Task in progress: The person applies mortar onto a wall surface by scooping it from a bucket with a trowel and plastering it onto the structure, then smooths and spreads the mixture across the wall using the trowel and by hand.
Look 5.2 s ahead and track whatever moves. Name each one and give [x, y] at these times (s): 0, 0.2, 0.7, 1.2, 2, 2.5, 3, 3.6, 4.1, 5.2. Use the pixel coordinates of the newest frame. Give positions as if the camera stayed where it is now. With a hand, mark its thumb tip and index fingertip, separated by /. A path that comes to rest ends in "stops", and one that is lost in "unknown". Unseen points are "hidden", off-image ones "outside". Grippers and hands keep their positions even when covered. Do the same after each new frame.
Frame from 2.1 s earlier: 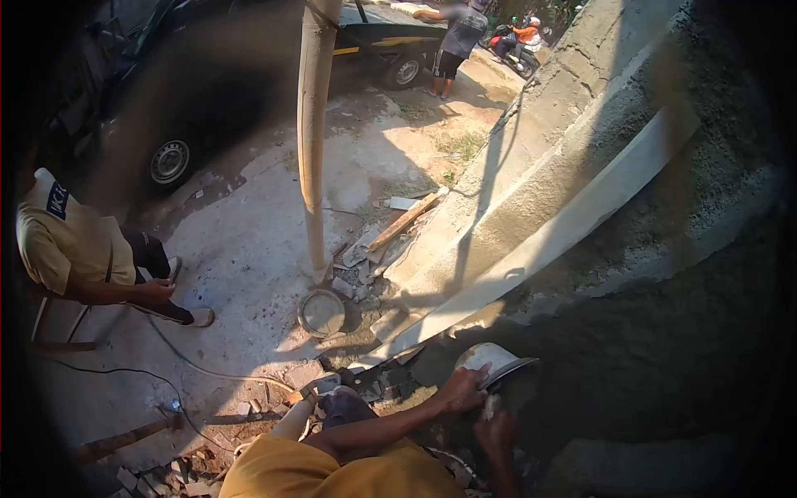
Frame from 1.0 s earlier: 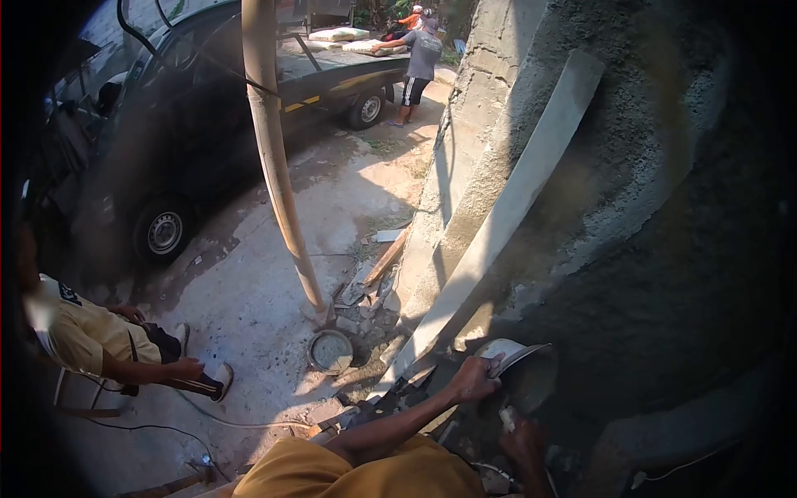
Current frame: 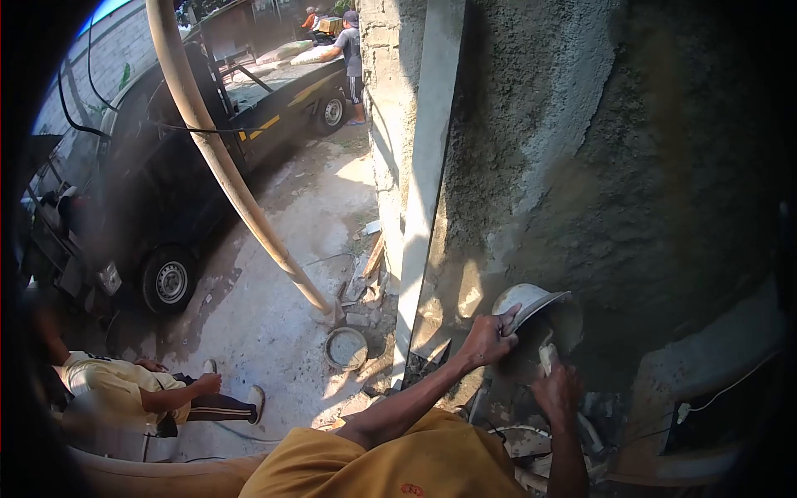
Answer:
steel trowel with pale handle: [548, 347] [546, 358] [580, 348] [568, 372] [689, 382] [620, 293] [548, 436] [521, 462] hidden [530, 469]
cement-stained bucket with reddish bottom: [538, 326] [544, 322] [572, 320] [581, 359] [498, 354] [421, 369] [325, 354] [256, 345] hidden hidden
grey mortar bucket: [346, 349] [346, 349] [346, 349] [346, 349] [346, 349] [346, 349] [346, 349] [346, 349] [346, 349] [385, 390]
left hand: [512, 337]/[516, 305] [518, 337]/[521, 303] [544, 342]/[558, 304] [548, 357]/[553, 353] [471, 372]/[469, 363] [397, 405]/[400, 392] [323, 372]/[316, 371] [257, 357]/[251, 360] [332, 363]/[331, 368] [371, 387]/[376, 388]
right hand: [539, 377]/[552, 364] [543, 384]/[552, 367] [582, 363]/[580, 370] [574, 386]/[556, 385] [676, 375]/[678, 374] [596, 315]/[616, 306] [533, 447]/[540, 443] [507, 477]/[514, 480] [512, 497]/[517, 496] [522, 486]/[528, 486]

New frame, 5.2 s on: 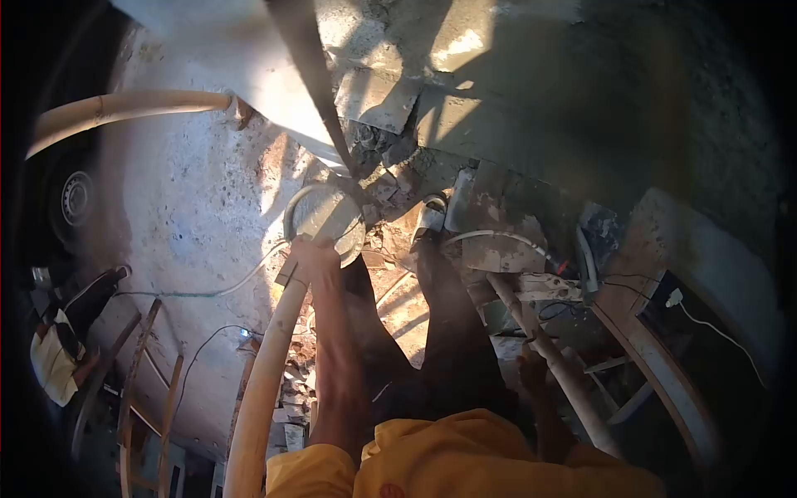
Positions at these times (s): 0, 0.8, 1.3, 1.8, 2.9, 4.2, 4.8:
steel trowel with pale handle: [530, 334] [514, 313] [531, 223] [535, 198] [731, 373] hidden [701, 265]
grey mortar bucket: [324, 225] [520, 197] [513, 188] stops
left hand: [300, 234]/[308, 232] [531, 206]/[523, 216] [516, 167]/[510, 167] [364, 242]/[353, 229] unknown
right hand: [518, 358]/[525, 358] [498, 330]/[502, 331] [521, 233]/[523, 235] [527, 218]/[520, 219] [742, 347]/[740, 350] unknown

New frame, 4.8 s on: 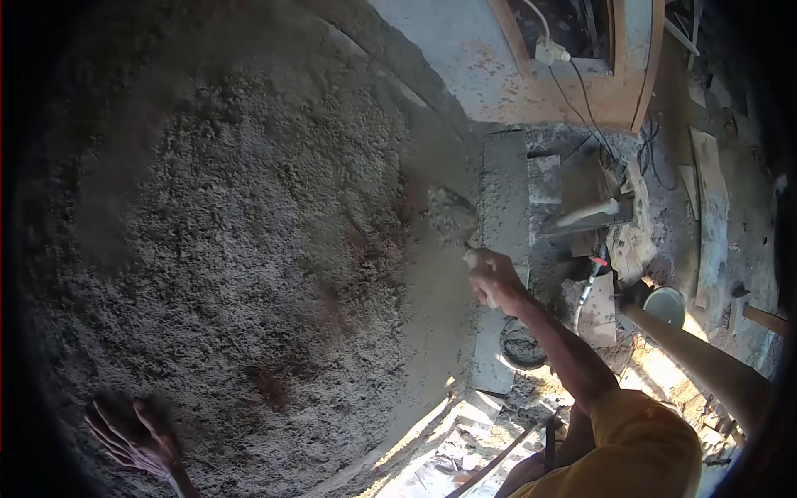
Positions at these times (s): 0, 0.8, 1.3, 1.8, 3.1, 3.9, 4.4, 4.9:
steel trowel with pale handle: [460, 230] [312, 260] [543, 338] [529, 352] [469, 285] [483, 363] [536, 372] [539, 330]
right hand: [474, 279]/[466, 262] [357, 301]/[339, 269] [556, 358]/[554, 343] [534, 362]/[535, 358] [484, 319]/[485, 312] [497, 383]/[493, 367] [560, 373]/[550, 362] [546, 341]/[545, 331]

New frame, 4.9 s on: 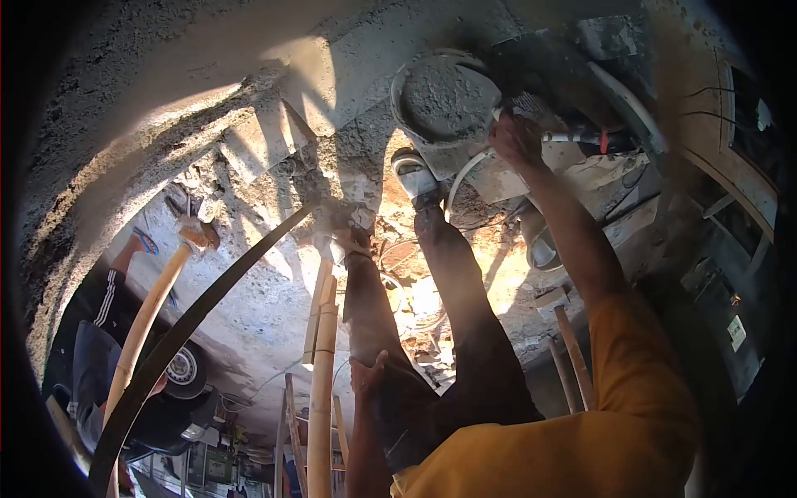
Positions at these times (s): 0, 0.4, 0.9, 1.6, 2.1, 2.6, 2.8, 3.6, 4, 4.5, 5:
steel trowel with pale handle: [493, 106] [457, 119] hidden hidden [510, 128] [449, 121] [463, 130] hidden hidden [509, 151] [446, 113]
left hand: [387, 357]/[353, 359] [368, 349]/[339, 354] [312, 362]/[303, 349] [255, 415]/[257, 395] [336, 425]/[338, 415] [340, 418]/[340, 414] [334, 421]/[335, 413] [238, 466]/[241, 427] [247, 462]/[250, 433] [356, 427]/[347, 416] [353, 408]/[347, 407]
right hand: [488, 129]/[496, 116] [464, 139]/[472, 149] unknown

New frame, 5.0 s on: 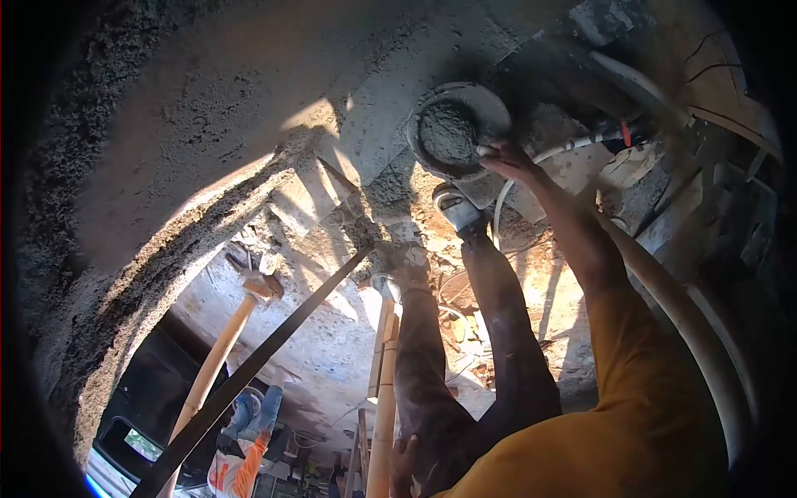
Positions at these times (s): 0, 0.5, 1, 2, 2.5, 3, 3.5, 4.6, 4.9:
right hand: [479, 157]/[481, 151] [752, 209]/[735, 182] unknown

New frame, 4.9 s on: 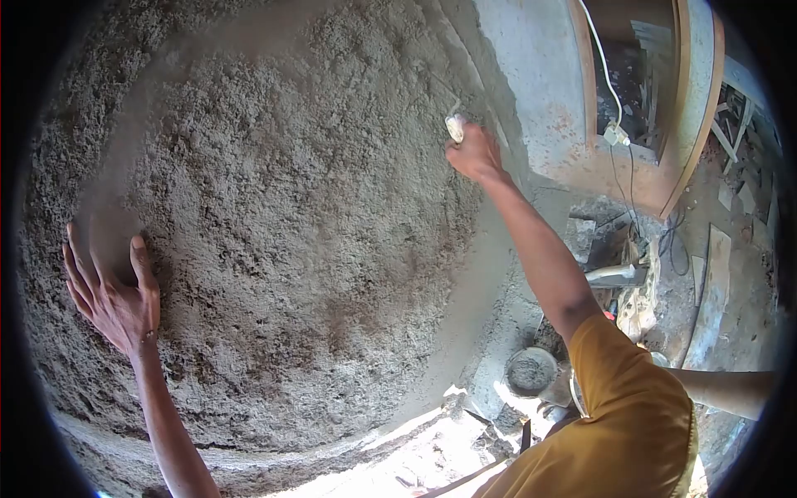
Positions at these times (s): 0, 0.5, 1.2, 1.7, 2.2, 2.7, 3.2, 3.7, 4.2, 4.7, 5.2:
steel trowel with pale handle: [453, 110] [480, 116] [550, 404] [523, 368] [528, 373] [535, 379] [569, 382] [579, 382] [530, 452] [455, 487] [634, 386]
grey mortar bucket: [532, 372] [532, 372] [532, 372] [532, 372] [532, 372] [532, 372] [529, 372] [532, 367] [518, 452] outside outside
right hand: [456, 145]/[460, 128] [466, 154]/[475, 147] [560, 423]/[564, 413] [535, 369]/[530, 364] [552, 362]/[546, 355] [539, 385]/[538, 374] [576, 399]/[580, 391] [590, 399]/[591, 392] [542, 455]/[544, 450] outside [534, 422]/[559, 396]

